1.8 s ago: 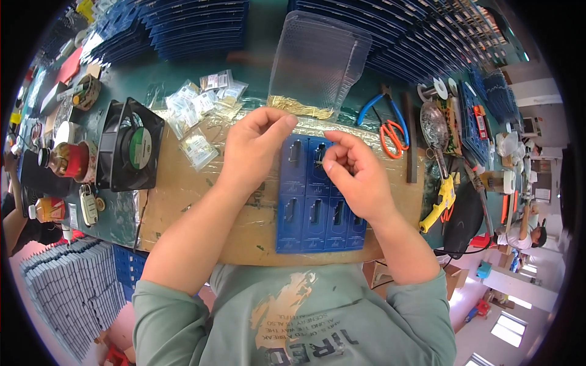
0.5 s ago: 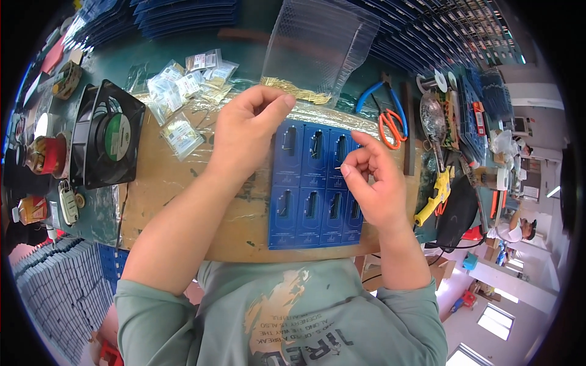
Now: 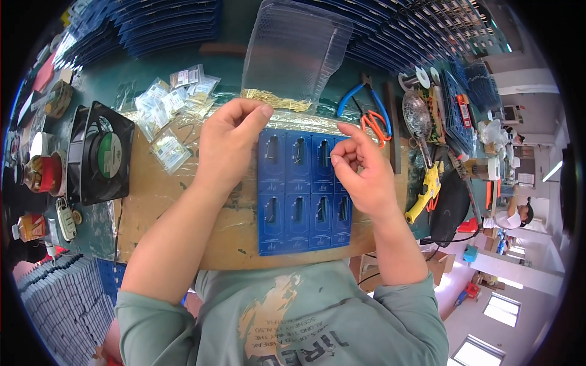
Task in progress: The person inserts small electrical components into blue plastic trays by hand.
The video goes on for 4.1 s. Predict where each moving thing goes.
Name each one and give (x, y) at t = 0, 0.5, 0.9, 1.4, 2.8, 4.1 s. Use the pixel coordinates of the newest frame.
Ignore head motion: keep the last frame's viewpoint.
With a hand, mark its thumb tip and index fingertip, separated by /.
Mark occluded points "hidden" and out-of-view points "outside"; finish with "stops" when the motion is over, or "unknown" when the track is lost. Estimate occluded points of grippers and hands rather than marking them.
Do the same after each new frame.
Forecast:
right hand: (335, 161)/(337, 128) (326, 156)/(325, 127) (306, 173)/(299, 146) (309, 177)/(300, 149) (278, 218)/(262, 202) (282, 216)/(278, 201)

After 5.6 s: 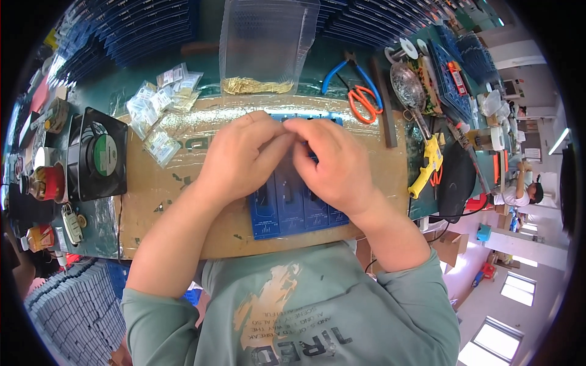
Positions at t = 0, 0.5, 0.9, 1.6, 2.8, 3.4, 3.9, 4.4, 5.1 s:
small gold metal pin: hidden (325, 188) (328, 175) (316, 171) hidden hidden hidden hidden hidden
left hand: (284, 140)/(283, 134) (273, 120)/(267, 118) (261, 109)/(255, 109) (258, 107)/(253, 107) (264, 86)/(259, 82) (265, 75)/(260, 76) (296, 120)/(290, 130) (299, 146)/(296, 149) (299, 135)/(292, 140)
right hand: (302, 143)/(293, 124) (330, 191)/(329, 185) (335, 177)/(333, 173) (323, 175)/(324, 171) (314, 174)/(318, 171) (317, 164)/(322, 157) (320, 141)/(318, 127) (343, 148)/(335, 145) (323, 180)/(315, 162)

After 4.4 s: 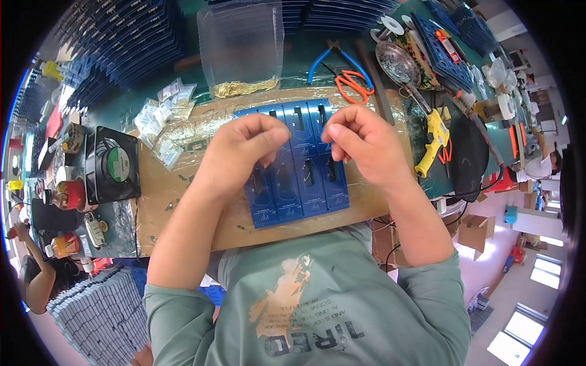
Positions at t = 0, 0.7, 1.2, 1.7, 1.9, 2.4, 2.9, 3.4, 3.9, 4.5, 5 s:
left hand: (285, 134)/(285, 138) (282, 124)/(278, 130) (288, 131)/(284, 132) (291, 134)/(286, 133) (293, 140)/(287, 139) (290, 137)/(285, 134) (289, 131)/(283, 128) (278, 117)/(277, 121) (279, 118)/(277, 120) (286, 124)/(282, 123) (287, 131)/(283, 127)
right hand: (330, 130)/(324, 128) (318, 165)/(309, 149) (316, 166)/(304, 148) (313, 168)/(308, 154) (310, 146)/(310, 132) (324, 176)/(324, 167) (325, 182)/(324, 173) (320, 167)/(308, 160) (315, 167)/(303, 156) (310, 172)/(315, 166) (313, 171)/(316, 163)

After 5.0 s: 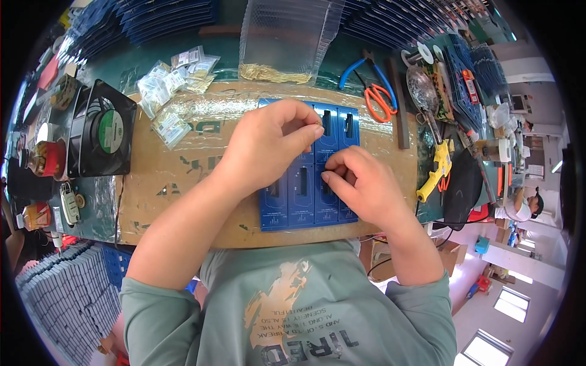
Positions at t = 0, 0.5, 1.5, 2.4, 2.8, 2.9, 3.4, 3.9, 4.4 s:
small gold metal pin: hidden hidden hidden hidden hidden hidden (335, 138) (335, 136) (338, 160)
left hand: (316, 132)/(312, 127) (319, 132)/(317, 129) (315, 132)/(312, 122) (314, 121)/(310, 118) (312, 111)/(317, 120) (311, 111)/(316, 120) (328, 137)/(328, 139) (327, 134)/(325, 135) (324, 127)/(318, 126)
right hand: (330, 179)/(334, 172) (333, 171)/(339, 162) (342, 165)/(343, 161) (333, 190)/(336, 186) (330, 192)/(334, 188) (330, 193)/(334, 189) (332, 147)/(326, 147) (336, 143)/(328, 142) (346, 161)/(345, 161)

